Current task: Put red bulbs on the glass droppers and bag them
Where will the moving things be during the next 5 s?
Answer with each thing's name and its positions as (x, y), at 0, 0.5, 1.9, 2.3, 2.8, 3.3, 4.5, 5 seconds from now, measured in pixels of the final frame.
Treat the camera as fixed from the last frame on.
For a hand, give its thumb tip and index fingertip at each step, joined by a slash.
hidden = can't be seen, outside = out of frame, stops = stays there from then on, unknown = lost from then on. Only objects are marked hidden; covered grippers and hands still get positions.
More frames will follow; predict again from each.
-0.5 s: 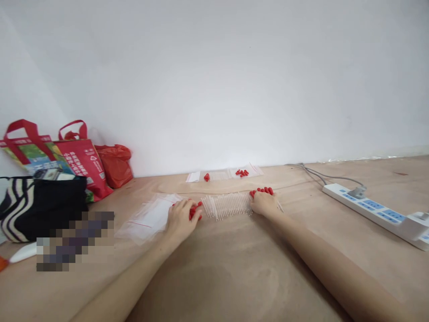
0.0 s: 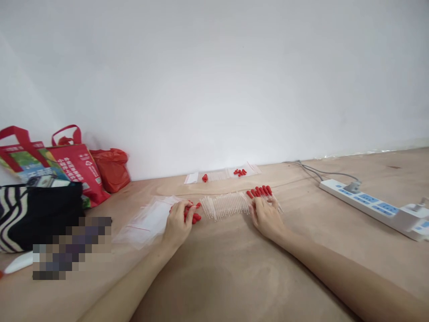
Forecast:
red rubber bulb: (187, 209) (220, 235) (222, 245) (224, 240) (250, 193) stops
clear glass dropper tube: (251, 207) (245, 219) (238, 242) (237, 238) (257, 203) hidden (257, 204) (257, 204)
red rubber bulb: hidden hidden hidden hidden hidden hidden (215, 220) (219, 230)
clear glass dropper tube: hidden hidden hidden hidden hidden hidden (245, 215) (237, 230)
left hand: (196, 209)/(196, 210) (223, 237)/(225, 238) (229, 246)/(231, 247) (229, 242)/(233, 241) (223, 236)/(225, 236) (223, 237)/(226, 237) (221, 222)/(218, 214) (227, 233)/(218, 231)
right hand: (253, 207)/(252, 209) (252, 223)/(245, 224) (243, 242)/(241, 247) (240, 240)/(240, 245) (258, 194)/(259, 194) (250, 197)/(252, 201) (250, 220)/(245, 219) (244, 234)/(239, 234)

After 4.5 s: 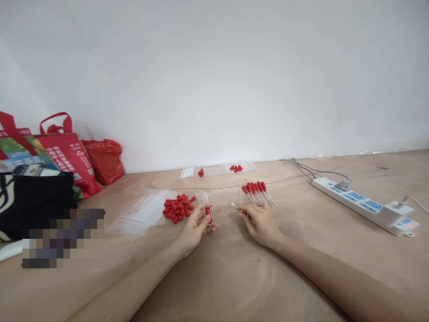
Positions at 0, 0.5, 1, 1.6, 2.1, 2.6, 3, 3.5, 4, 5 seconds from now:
red rubber bulb: (208, 214) (212, 223) (216, 225) (216, 235) (216, 228) (245, 190) (245, 188) hidden hidden hidden
clear glass dropper tube: (239, 209) (230, 224) (229, 226) (231, 232) (229, 228) (253, 200) (250, 198) hidden hidden hidden
red rubber bulb: hidden hidden hidden hidden hidden hidden hidden (192, 195) (196, 186) (216, 224)
clear glass dropper tube: hidden hidden hidden hidden hidden hidden hidden hidden (243, 185) (229, 224)
left hand: (214, 215)/(211, 208) (220, 226)/(211, 224) (221, 227)/(223, 227) (222, 234)/(224, 238) (220, 230)/(225, 229) (216, 230)/(221, 224) (216, 231)/(220, 229) (194, 198)/(195, 198) (199, 191)/(202, 190) (219, 227)/(223, 226)
right hand: (243, 215)/(238, 213) (237, 227)/(231, 227) (236, 229)/(227, 227) (238, 231)/(231, 234) (232, 232)/(231, 236) (252, 187)/(253, 187) (248, 189)/(250, 190) (242, 196)/(243, 197) (243, 189)/(244, 195) (235, 227)/(231, 228)

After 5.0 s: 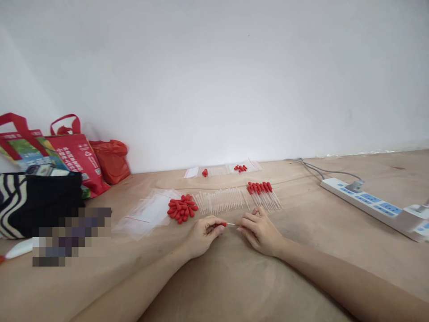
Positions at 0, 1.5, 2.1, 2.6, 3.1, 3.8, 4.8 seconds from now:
red rubber bulb: (221, 224) (221, 232) (248, 186) stops
clear glass dropper tube: (235, 225) (234, 233) (253, 198) hidden hidden (251, 199) (251, 199)
red rubber bulb: hidden hidden hidden hidden hidden (203, 195) (219, 222)
clear glass dropper tube: hidden hidden hidden hidden hidden (246, 209) (233, 223)
left hand: (225, 228)/(229, 227) (227, 235)/(229, 239) (220, 231)/(223, 227) (221, 232)/(224, 232) unknown
right hand: (241, 228)/(236, 230) (235, 233)/(236, 239) (250, 192)/(251, 194) (246, 192)/(249, 195) (246, 196)/(249, 200) (251, 211)/(250, 215) (240, 228)/(233, 228)

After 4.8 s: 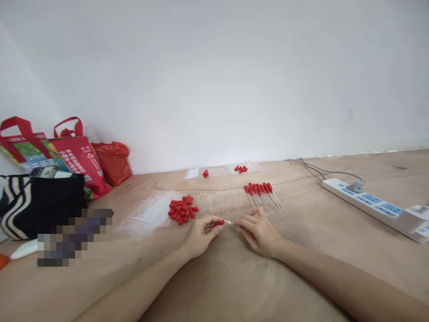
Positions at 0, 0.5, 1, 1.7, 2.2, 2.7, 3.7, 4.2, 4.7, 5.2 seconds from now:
red rubber bulb: (219, 223) (220, 226) (220, 227) (217, 231) (219, 237) (226, 210) (246, 187) hidden hidden hidden
clear glass dropper tube: (233, 224) (232, 226) (234, 226) (232, 228) (232, 235) (239, 216) hidden hidden hidden hidden
red rubber bulb: hidden hidden hidden hidden hidden hidden hidden hidden (197, 219) (215, 220)
clear glass dropper tube: hidden hidden hidden hidden hidden hidden hidden hidden (239, 207) (230, 215)
left hand: (225, 229)/(226, 225) (223, 229)/(225, 235) (225, 229)/(227, 234) (223, 231)/(225, 236) (226, 237)/(227, 242) (220, 230)/(222, 213) (213, 222)/(215, 221) (198, 209)/(198, 209) (210, 218)/(208, 217) (218, 226)/(219, 218)
right hand: (241, 229)/(234, 229) (239, 228)/(230, 227) (239, 227)/(231, 226) (239, 228)/(229, 227) (236, 233)/(234, 241) (243, 216)/(242, 220) (240, 198)/(245, 200) (240, 198)/(243, 202) (245, 212)/(240, 211) (240, 221)/(231, 219)

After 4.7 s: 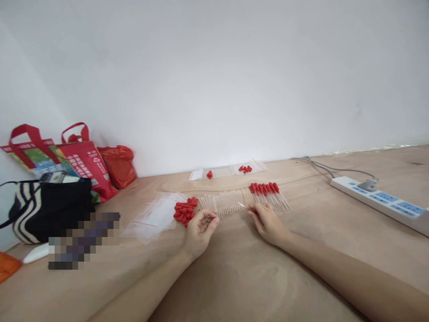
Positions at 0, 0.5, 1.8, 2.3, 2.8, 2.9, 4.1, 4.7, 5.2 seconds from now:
red rubber bulb: (203, 221) (221, 221) (222, 233) (224, 240) (235, 202) (245, 188) (249, 189) stops
clear glass dropper tube: (245, 207) (236, 216) (238, 230) (238, 237) (248, 208) (254, 197) hidden (256, 200) (256, 200)
left hand: (216, 219)/(214, 219) (224, 228)/(225, 219) (229, 234)/(230, 237) (230, 240)/(232, 241) (224, 230)/(226, 218) (225, 232)/(228, 227) (199, 213)/(197, 212) (221, 225)/(224, 217) (227, 228)/(232, 224)
right hand: (251, 213)/(247, 212) (247, 222)/(238, 220) (248, 229)/(240, 231) (243, 235)/(244, 242) (250, 210)/(250, 214) (254, 199)/(252, 201) (246, 197)/(248, 200) (262, 222)/(250, 218) (256, 224)/(249, 225)

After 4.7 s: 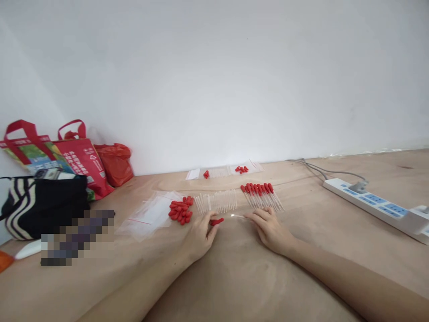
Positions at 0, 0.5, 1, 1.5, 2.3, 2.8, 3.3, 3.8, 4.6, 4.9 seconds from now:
red rubber bulb: (216, 222) (221, 223) (224, 233) (223, 235) (220, 235) (244, 188) stops
clear glass dropper tube: (240, 216) (237, 221) (237, 230) (236, 234) (235, 234) (250, 199) stops
clear glass dropper tube: hidden hidden hidden hidden hidden hidden hidden hidden (251, 208) (240, 219)
left hand: (215, 224)/(218, 217) (221, 227)/(226, 223) (225, 233)/(229, 234) (227, 237)/(227, 239) (227, 235)/(228, 236) (220, 230)/(223, 227) (220, 231)/(223, 231) (190, 211)/(188, 212) (215, 230)/(217, 224) (220, 226)/(223, 227)
right hand: (255, 222)/(244, 218) (249, 224)/(242, 224) (245, 231)/(240, 232) (245, 232)/(243, 237) (240, 236)/(242, 243) (250, 190)/(251, 191) (248, 193)/(251, 192) (237, 195)/(239, 197) (252, 210)/(250, 212) (249, 223)/(241, 220)

